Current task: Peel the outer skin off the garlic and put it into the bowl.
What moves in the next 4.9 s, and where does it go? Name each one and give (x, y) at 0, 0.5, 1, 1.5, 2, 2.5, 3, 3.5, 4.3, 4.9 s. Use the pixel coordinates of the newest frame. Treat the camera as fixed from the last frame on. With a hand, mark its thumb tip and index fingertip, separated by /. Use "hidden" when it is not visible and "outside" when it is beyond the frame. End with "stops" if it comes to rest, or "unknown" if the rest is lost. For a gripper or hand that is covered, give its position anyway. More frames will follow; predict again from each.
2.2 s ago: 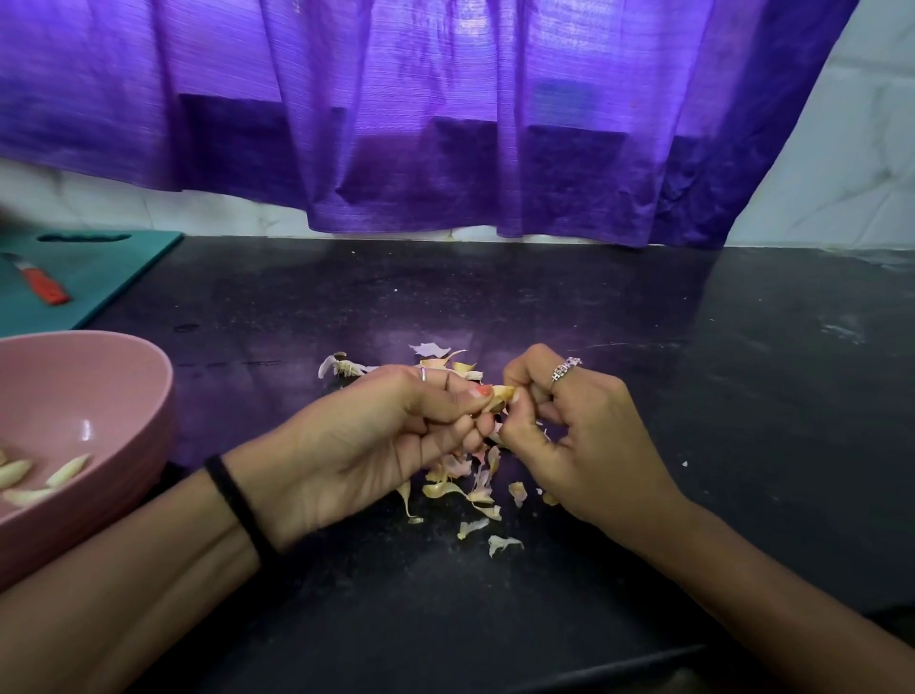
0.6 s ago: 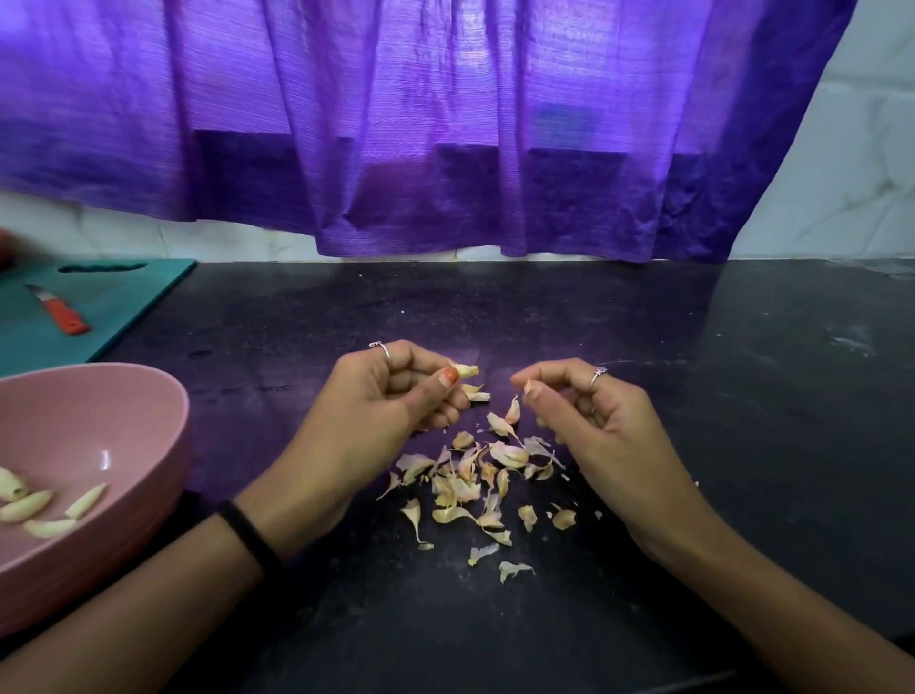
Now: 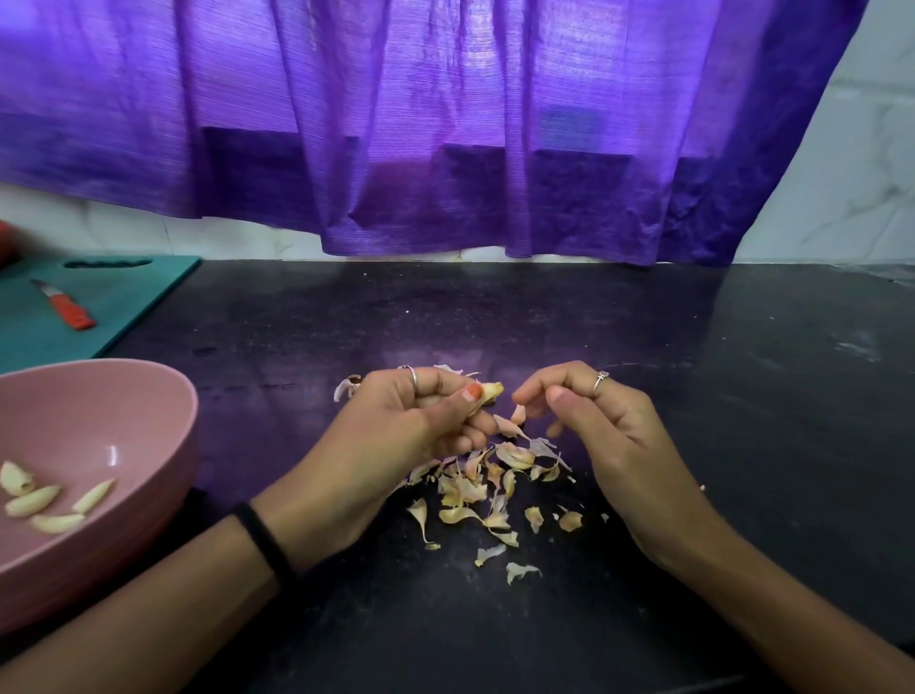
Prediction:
small garlic clove: (488, 392) (507, 411) (514, 412) (520, 406) (470, 375) (471, 380) (500, 392) (506, 404) (512, 381) (508, 394)
left hand: (479, 394)/(496, 409) (495, 405)/(517, 409) (501, 407)/(528, 413) (511, 404)/(543, 384) (467, 379)/(491, 366) (472, 381)/(483, 369) (502, 411)/(513, 389) (511, 409)/(521, 392) (518, 395)/(531, 376) (499, 396)/(510, 390)
right hand: (545, 391)/(511, 411) (516, 411)/(508, 415) (524, 398)/(518, 412) (523, 397)/(515, 410) (512, 416)/(521, 392) (518, 410)/(524, 407) (504, 415)/(497, 410) (512, 419)/(507, 427) (509, 406)/(506, 410) (518, 397)/(511, 401)

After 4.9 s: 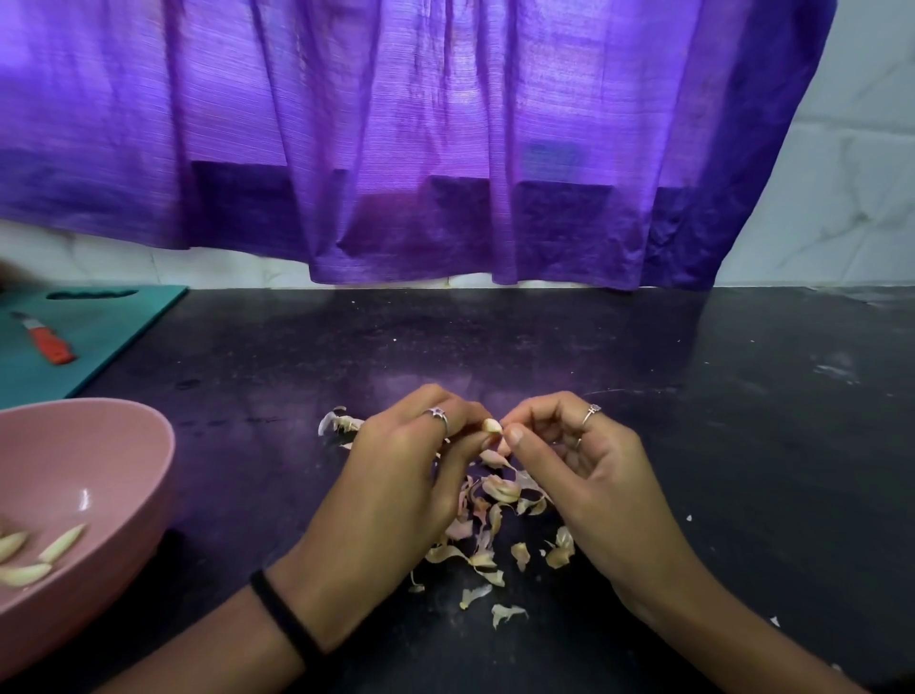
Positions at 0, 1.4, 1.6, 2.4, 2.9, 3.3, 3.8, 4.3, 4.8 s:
small garlic clove: (492, 428) (505, 441) (491, 432) (502, 449) (505, 443) (508, 438) (508, 452) (507, 445) (504, 457)
left hand: (483, 429)/(495, 423) (495, 432)/(505, 431) (487, 436)/(499, 433) (496, 454)/(500, 473) (508, 445)/(505, 477) (501, 440)/(492, 473) (516, 451)/(518, 487) (496, 440)/(517, 431) (503, 454)/(509, 459)
right hand: (502, 431)/(494, 435) (525, 424)/(519, 444) (533, 409)/(501, 380) (501, 446)/(506, 463) (505, 439)/(519, 469) (511, 430)/(520, 463) (507, 439)/(499, 475) (510, 424)/(524, 480) (501, 433)/(517, 488)

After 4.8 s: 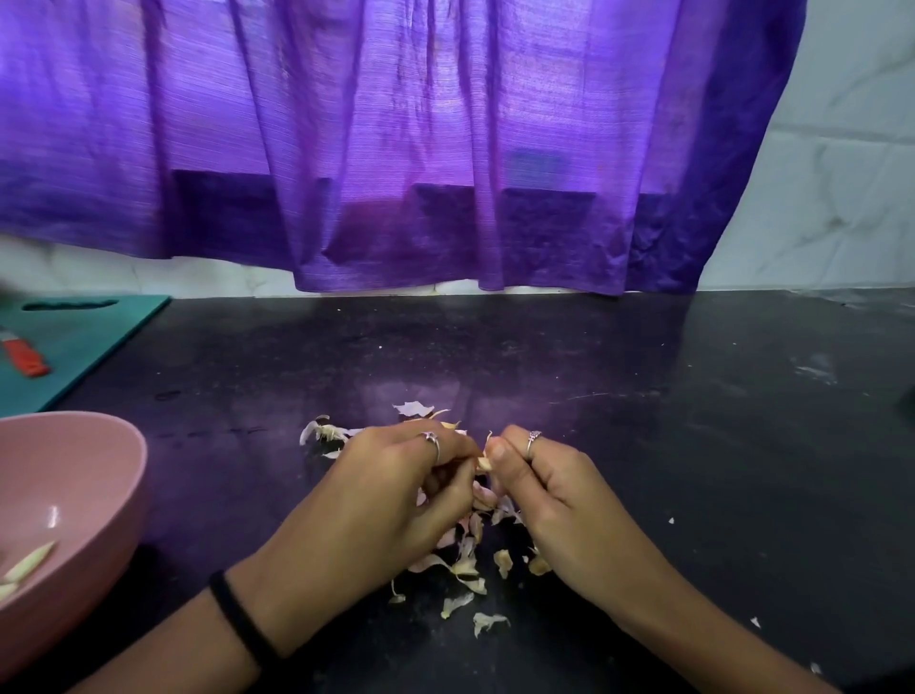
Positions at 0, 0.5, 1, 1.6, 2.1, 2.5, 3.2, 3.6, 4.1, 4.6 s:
small garlic clove: (485, 464) (480, 470) (480, 464) (484, 447) (499, 437) (503, 438) (481, 436) (339, 397) hidden hidden
left hand: (483, 461)/(491, 466) (484, 475)/(487, 479) (471, 462)/(481, 484) (455, 434)/(473, 451) (445, 430)/(462, 438) (465, 442)/(459, 440) (476, 429)/(496, 456) (352, 425)/(346, 411) outside/(42, 375) (379, 503)/(415, 494)
right hand: (482, 440)/(499, 495) (480, 447)/(505, 498) (483, 441)/(496, 480) (467, 454)/(461, 455) (483, 451)/(484, 436) (488, 450)/(489, 438) (480, 445)/(462, 410) (494, 449)/(477, 427) (496, 442)/(478, 421) (534, 478)/(514, 454)

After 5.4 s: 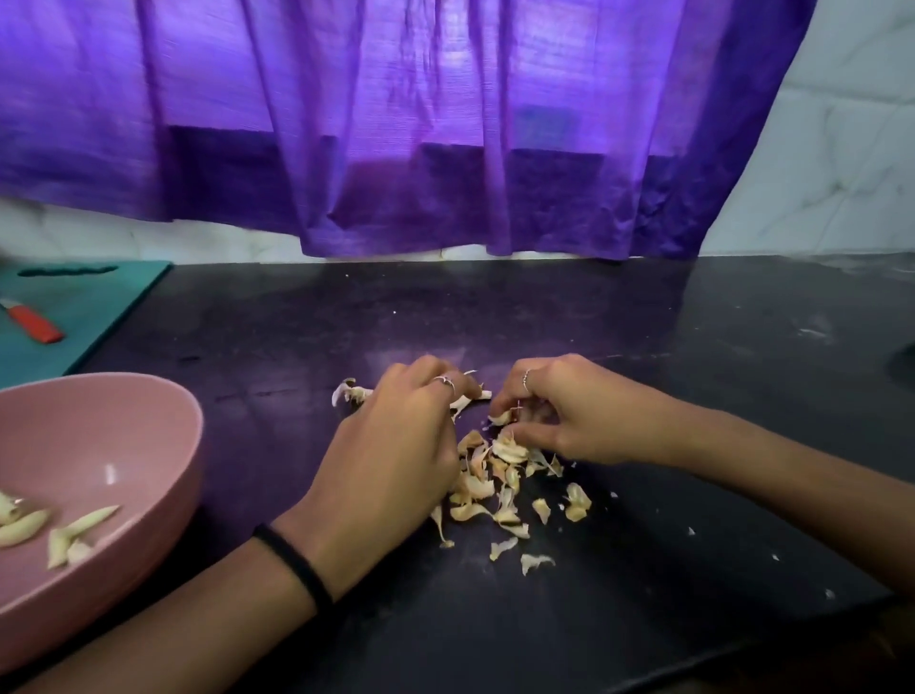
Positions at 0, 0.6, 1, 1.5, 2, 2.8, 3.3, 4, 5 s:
garlic clove with long thin tip: (503, 418) (561, 408) (567, 427) (574, 409) (564, 379) (521, 366) (516, 381) (548, 405) (506, 377)
left hand: (443, 397)/(484, 371) (531, 456)/(516, 358) (511, 413)/(498, 377) (503, 401)/(501, 384) (537, 417)/(549, 385) (533, 379)/(525, 367) (521, 401)/(523, 382) (549, 416)/(561, 410) (513, 392)/(517, 372)
right hand: (499, 425)/(484, 414) (558, 418)/(554, 420) (563, 426)/(563, 430) (579, 420)/(577, 422) (562, 365)/(562, 386) (535, 343)/(510, 387) (517, 384)/(515, 381) (530, 362)/(531, 372) (510, 394)/(514, 390)

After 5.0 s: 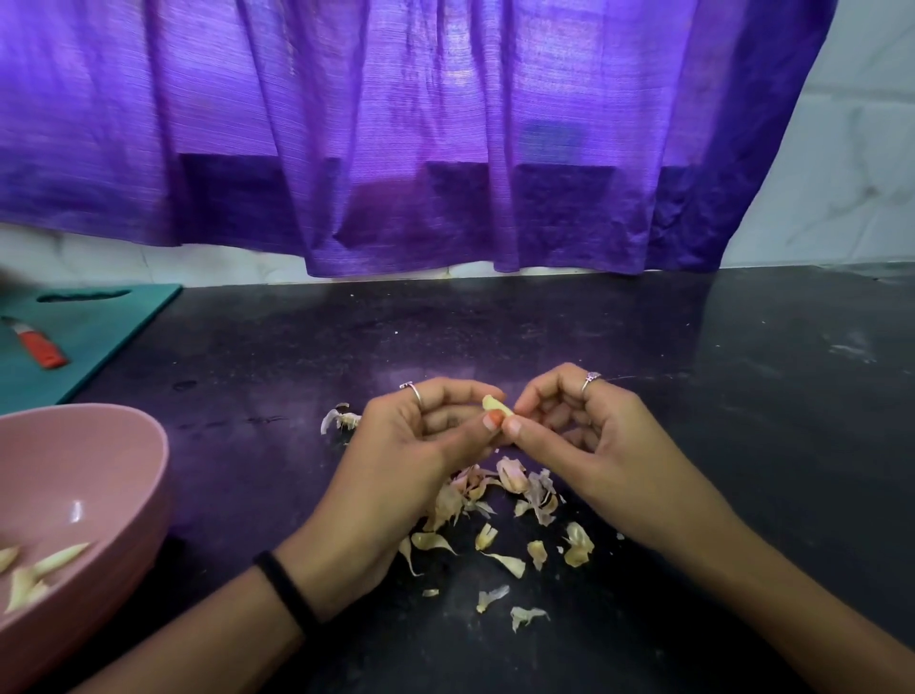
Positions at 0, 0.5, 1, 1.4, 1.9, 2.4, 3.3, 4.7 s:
garlic clove with long thin tip: (497, 408) (503, 405) (509, 392) (503, 379) (491, 386) (534, 393) (531, 406) (531, 418)
left hand: (504, 424)/(511, 402) (512, 410)/(524, 411) (522, 393)/(523, 394) (514, 377)/(526, 386) (495, 378)/(511, 363) (520, 410)/(539, 409) (516, 419)/(541, 418) (517, 424)/(540, 445)
right hand: (500, 427)/(507, 422) (509, 415)/(508, 450) (519, 399)/(514, 440) (520, 429)/(518, 411) (534, 384)/(514, 334) (535, 400)/(518, 382) (536, 407)/(519, 393) (533, 415)/(524, 409)

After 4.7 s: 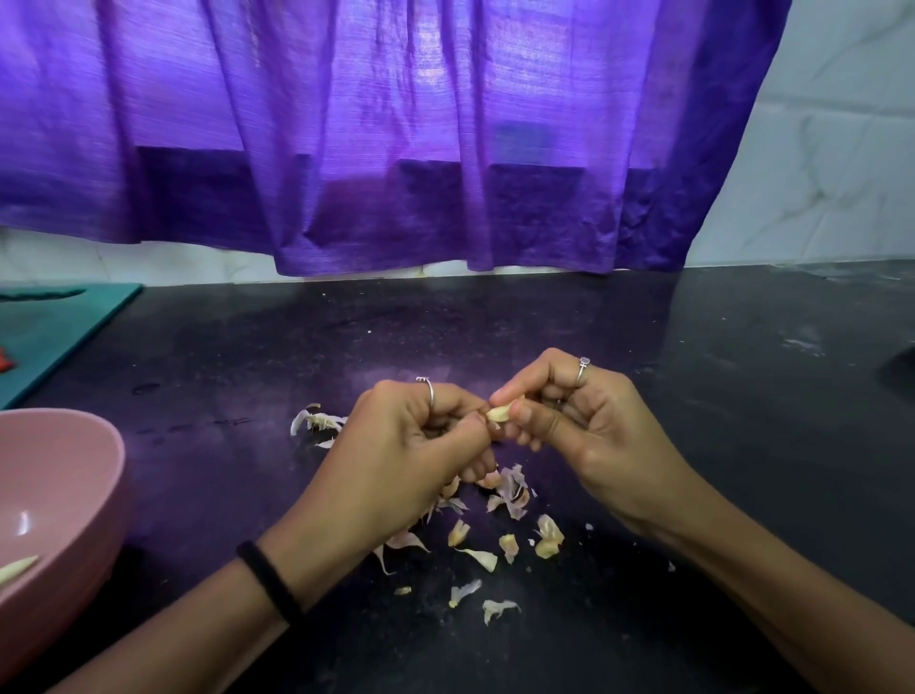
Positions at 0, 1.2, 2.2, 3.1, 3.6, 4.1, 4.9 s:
left hand: (488, 419)/(510, 439) (492, 419)/(495, 439) (439, 390)/(453, 397) (466, 410)/(494, 414) (479, 411)/(498, 427) (481, 413)/(492, 437) (472, 411)/(485, 432)
right hand: (504, 411)/(494, 404) (490, 429)/(479, 407) (499, 423)/(480, 396) (482, 438)/(480, 404) (481, 440)/(479, 418) (475, 438)/(479, 423) (494, 423)/(500, 398)

